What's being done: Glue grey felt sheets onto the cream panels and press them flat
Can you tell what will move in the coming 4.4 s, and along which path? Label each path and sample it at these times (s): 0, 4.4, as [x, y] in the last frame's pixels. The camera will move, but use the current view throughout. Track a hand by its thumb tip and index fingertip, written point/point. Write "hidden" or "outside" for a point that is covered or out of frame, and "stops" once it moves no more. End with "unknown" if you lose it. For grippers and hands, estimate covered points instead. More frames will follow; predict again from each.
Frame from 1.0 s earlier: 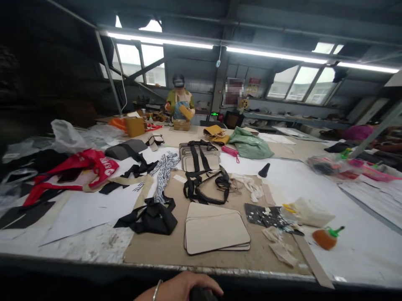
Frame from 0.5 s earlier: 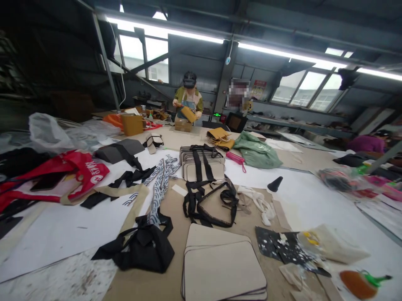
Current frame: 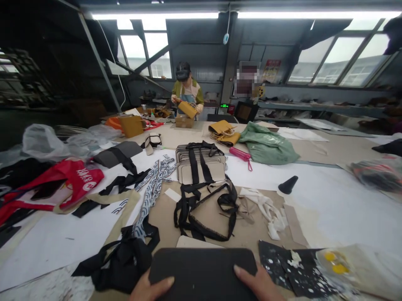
stack of grey felt sheets: [203, 274] [191, 193]
left hand: [175, 266]/[177, 260] [181, 197]/[181, 194]

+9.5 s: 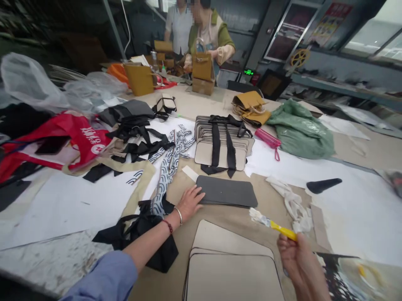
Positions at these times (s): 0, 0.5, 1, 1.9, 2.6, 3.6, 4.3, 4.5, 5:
yellow-handled glue brush: hidden [219, 181] [260, 189] hidden [242, 190] [240, 188] [242, 204] [252, 204] [239, 197]
left hand: [200, 205]/[204, 195] [200, 203]/[205, 199] [199, 201]/[205, 198] [195, 197]/[201, 195] [198, 193]/[198, 185] [197, 190]/[195, 193] stops

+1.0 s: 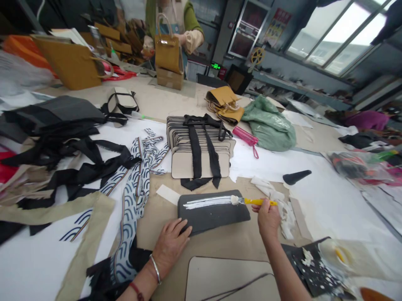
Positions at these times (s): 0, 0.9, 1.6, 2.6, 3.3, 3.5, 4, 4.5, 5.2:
yellow-handled glue brush: [252, 201] hidden [236, 212] [233, 210] [240, 233] [252, 232] [235, 225] [259, 206] [250, 230]
left hand: [185, 235]/[192, 229] [179, 234]/[187, 227] [182, 224]/[181, 211] [181, 220]/[179, 225] [183, 223]/[180, 224] [183, 225]/[181, 226] [183, 227]/[181, 226] [183, 227]/[179, 229] [181, 229]/[180, 230]

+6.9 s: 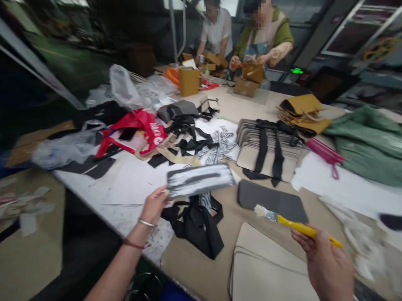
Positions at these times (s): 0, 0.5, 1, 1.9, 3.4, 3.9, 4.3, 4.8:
grey felt sheet: [200, 180] [185, 181] [171, 183] stops
yellow-handled glue brush: [295, 227] outside [361, 272] [312, 207] hidden hidden [306, 209] [279, 194]
right hand: [318, 231]/[306, 229] outside [396, 286]/[384, 282] [330, 205]/[320, 210] unknown

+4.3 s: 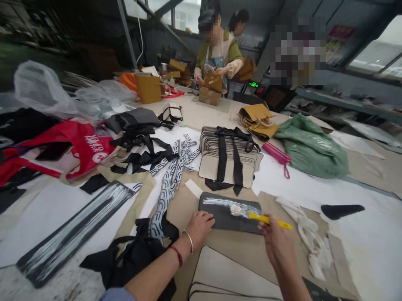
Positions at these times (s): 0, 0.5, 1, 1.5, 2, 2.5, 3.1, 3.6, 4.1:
yellow-handled glue brush: [259, 218] [237, 204] [234, 213] [231, 223] [293, 240] [239, 233] [215, 208] [245, 213] [285, 222]
left hand: [211, 229]/[216, 222] [211, 227]/[216, 222] [210, 218]/[214, 214] [207, 200]/[208, 205] [206, 207]/[208, 206] [199, 215]/[201, 210] [202, 213]/[201, 217] [202, 215]/[201, 218] [204, 216]/[202, 218]
right hand: [273, 219]/[269, 220] [245, 199]/[242, 202] unknown

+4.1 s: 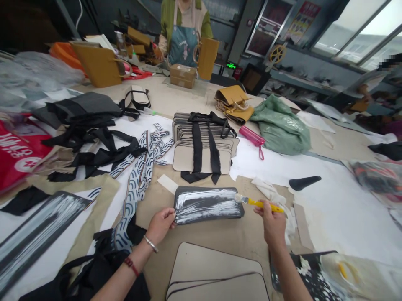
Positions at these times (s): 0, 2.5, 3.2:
yellow-handled glue brush: [258, 204] [291, 278] [197, 200]
right hand: [264, 202]/[259, 203] [302, 273]/[296, 269] [206, 194]/[204, 196]

